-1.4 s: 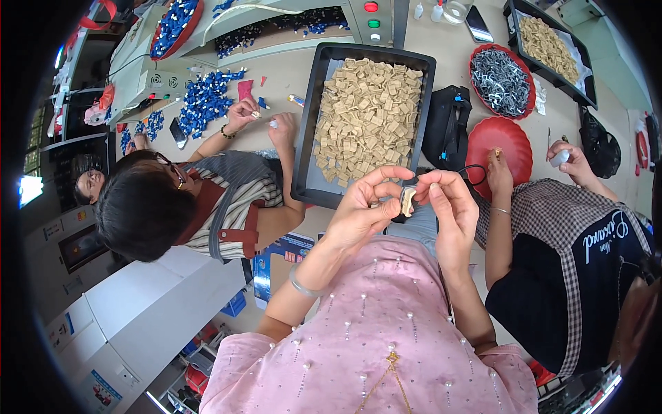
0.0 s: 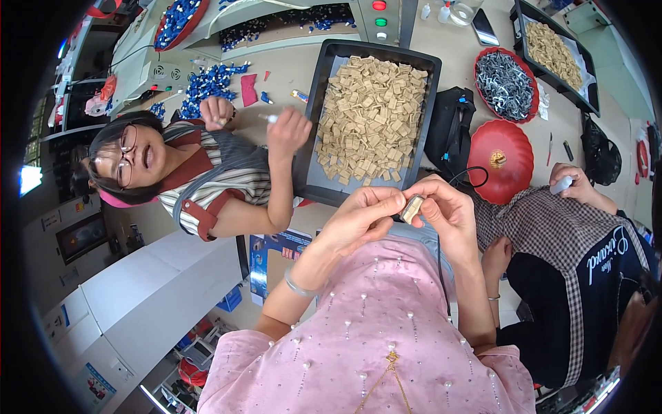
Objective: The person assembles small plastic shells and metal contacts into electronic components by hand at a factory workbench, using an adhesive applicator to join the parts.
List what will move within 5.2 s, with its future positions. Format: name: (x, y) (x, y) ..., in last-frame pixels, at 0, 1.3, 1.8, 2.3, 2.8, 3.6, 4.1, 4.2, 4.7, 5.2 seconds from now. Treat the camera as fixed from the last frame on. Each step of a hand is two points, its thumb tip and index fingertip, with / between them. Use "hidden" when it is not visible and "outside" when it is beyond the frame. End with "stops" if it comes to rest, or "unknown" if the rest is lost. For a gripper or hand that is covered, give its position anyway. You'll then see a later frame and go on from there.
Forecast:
tan plastic shell with grey clip: (412, 209) (391, 206) (366, 204) (368, 206) (362, 211) (349, 208) (354, 207) (358, 201) (361, 196) (360, 207)
left hand: (398, 195)/(409, 210) (387, 196)/(400, 197) (361, 194)/(377, 189) (362, 196)/(378, 195) (358, 201)/(372, 200) (343, 216)/(345, 208) (356, 223)/(346, 199) (356, 215)/(345, 193) (346, 205)/(343, 194) (342, 204)/(347, 200)
right hand: (420, 202)/(409, 194) (387, 198)/(379, 187) (358, 193)/(354, 183) (365, 195)/(358, 186) (358, 199)/(353, 192) (352, 217)/(345, 198) (365, 205)/(363, 191) (367, 199)/(364, 188) (368, 195)/(365, 187) (375, 203)/(364, 198)

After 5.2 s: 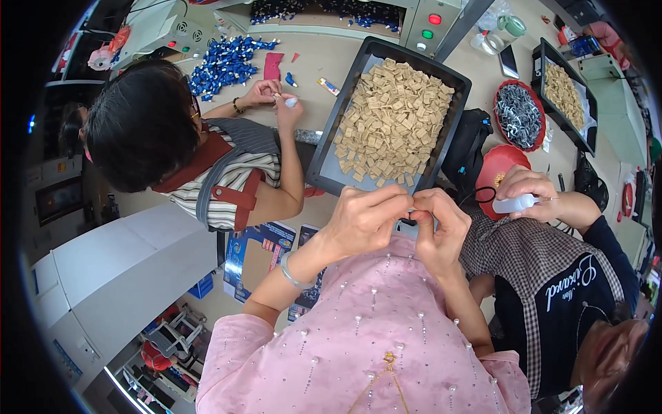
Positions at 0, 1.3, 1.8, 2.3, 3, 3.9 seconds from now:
tan plastic shell with grey clip: (411, 212) (399, 216) hidden hidden (392, 221) (450, 209)
small tan plastic shell: hidden (368, 220) hidden hidden (368, 234) (433, 228)
left hand: (393, 207)/(401, 205) (399, 223)/(395, 205) (399, 242)/(401, 223) (398, 252)/(397, 230) (388, 242)/(397, 206) (444, 199)/(448, 213)
right hand: (422, 210)/(417, 206) (399, 225)/(409, 212) (402, 239)/(402, 234) (403, 246)/(400, 244) (389, 232)/(399, 220) (524, 208)/(524, 204)

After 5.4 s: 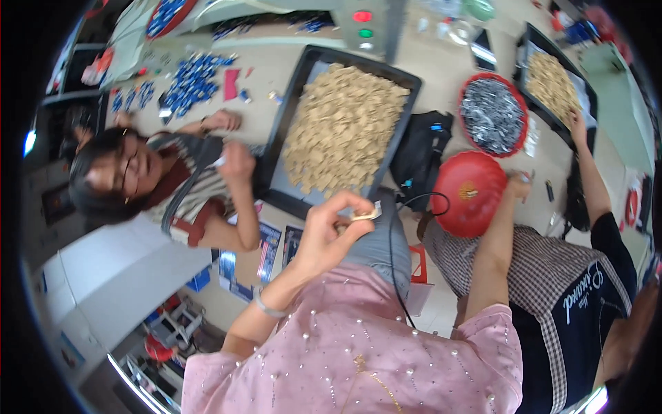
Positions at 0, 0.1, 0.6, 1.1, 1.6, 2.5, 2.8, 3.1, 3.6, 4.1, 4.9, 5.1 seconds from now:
tan plastic shell with grey clip: (366, 214) (366, 212) (348, 226) (329, 241) (343, 227) (315, 204) (311, 199) (314, 199) (322, 197) (317, 207) (313, 211) (312, 212)
white glue bottle with nozzle: (528, 177) (534, 185) (390, 285) (384, 280) (297, 311) (277, 289) (306, 286) (312, 290) (308, 285) (329, 313) (328, 324) (322, 326)
small tan plastic shell: (340, 226) (339, 225) (321, 233) (301, 241) hidden hidden hidden hidden hidden hidden hidden hidden
left hand: (372, 222)/(367, 211) (371, 223)/(367, 210) (330, 235)/(327, 221) (336, 251)/(333, 230) (335, 233)/(343, 218) (306, 202)/(315, 192) (302, 199)/(311, 195) (302, 200)/(312, 196) (309, 197)/(316, 189) (305, 210)/(309, 200) (301, 213)/(308, 199) (302, 215)/(306, 203)
right hand: (517, 172)/(525, 173) (529, 174)/(537, 178) (416, 210)/(430, 199) (349, 252)/(363, 245) (355, 242)/(372, 232) (349, 263)/(374, 239) (349, 265)/(372, 246) (357, 265)/(381, 245) (373, 264)/(392, 242) (369, 272)/(391, 243) (363, 276)/(385, 250) (360, 277)/(380, 250)

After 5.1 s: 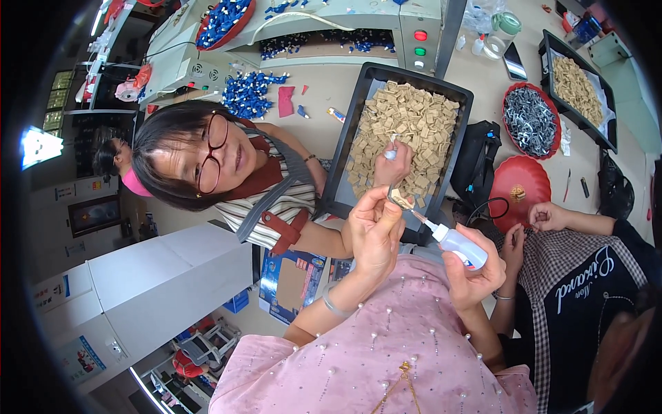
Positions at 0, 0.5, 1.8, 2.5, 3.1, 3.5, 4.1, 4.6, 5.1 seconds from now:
tan plastic shell with grey clip: (400, 198) (402, 199) (409, 197) (404, 187) (410, 186) (420, 187) (433, 194) (442, 197) (448, 199)
white glue bottle with nozzle: (461, 246) (456, 245) hidden (460, 240) (463, 239) (473, 241) (486, 248) (497, 246) (494, 244)
left hand: (392, 200)/(394, 190) (391, 200)/(396, 190) (400, 197)/(405, 190) (394, 186)/(400, 184) (402, 187)/(407, 180) (410, 187)/(416, 184) (422, 195)/(429, 190) (432, 196)/(441, 189) (438, 199)/(446, 194)

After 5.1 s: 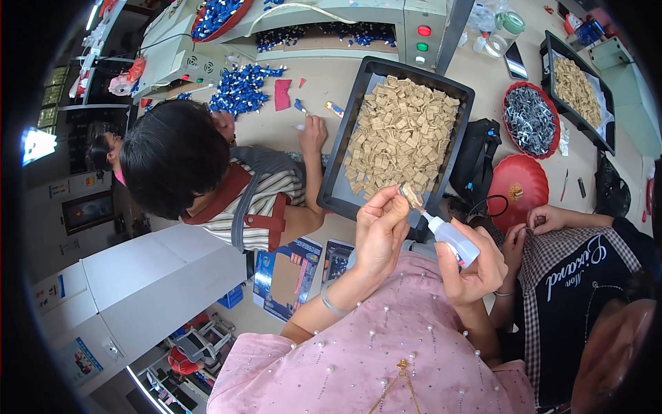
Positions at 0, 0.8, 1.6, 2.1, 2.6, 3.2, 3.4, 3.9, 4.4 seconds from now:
tan plastic shell with grey clip: (412, 196) (414, 199) (419, 197) (418, 197) (418, 202) (423, 202) stops
white glue bottle with nozzle: (454, 240) (455, 245) (464, 242) (487, 252) (487, 250) (478, 248) (476, 248) (466, 251) (468, 252)
left hand: (401, 195)/(410, 191) (405, 198)/(414, 191) (408, 194)/(418, 188) (409, 195)/(419, 186) (411, 200)/(420, 191) (415, 206)/(415, 192) (417, 205)/(417, 193) (415, 201)/(419, 191) (417, 199)/(421, 191)
right hand: (442, 245)/(460, 223) (442, 249)/(462, 228) (452, 245)/(470, 224) (471, 255)/(490, 231) (474, 254)/(489, 229) (464, 250)/(481, 226) (462, 249)/(479, 225) (451, 254)/(474, 232) (454, 254)/(476, 233)

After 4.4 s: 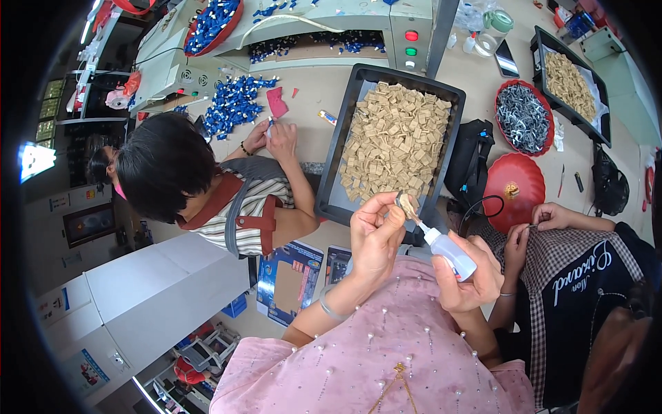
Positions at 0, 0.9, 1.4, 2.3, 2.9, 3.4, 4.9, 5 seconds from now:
tan plastic shell with grey clip: (407, 205) (403, 195) (403, 199) (399, 192) (395, 195) (389, 197) (385, 196) (384, 196)
white glue bottle with nozzle: (450, 253) (477, 213) (472, 210) (461, 212) (454, 210) (451, 212) (443, 229) (441, 229)
left hand: (398, 203)/(403, 195) (392, 191)/(404, 188) (396, 193)/(407, 196) (389, 194)/(401, 187) (395, 202)/(394, 188) (387, 203)/(388, 190) (386, 202)/(380, 189) (386, 202)/(380, 189)
right hand: (436, 255)/(457, 234) (474, 222)/(481, 192) (469, 216)/(470, 191) (459, 218)/(460, 193) (451, 216)/(452, 193) (449, 217)/(450, 194) (431, 232)/(439, 212) (428, 232)/(438, 212)

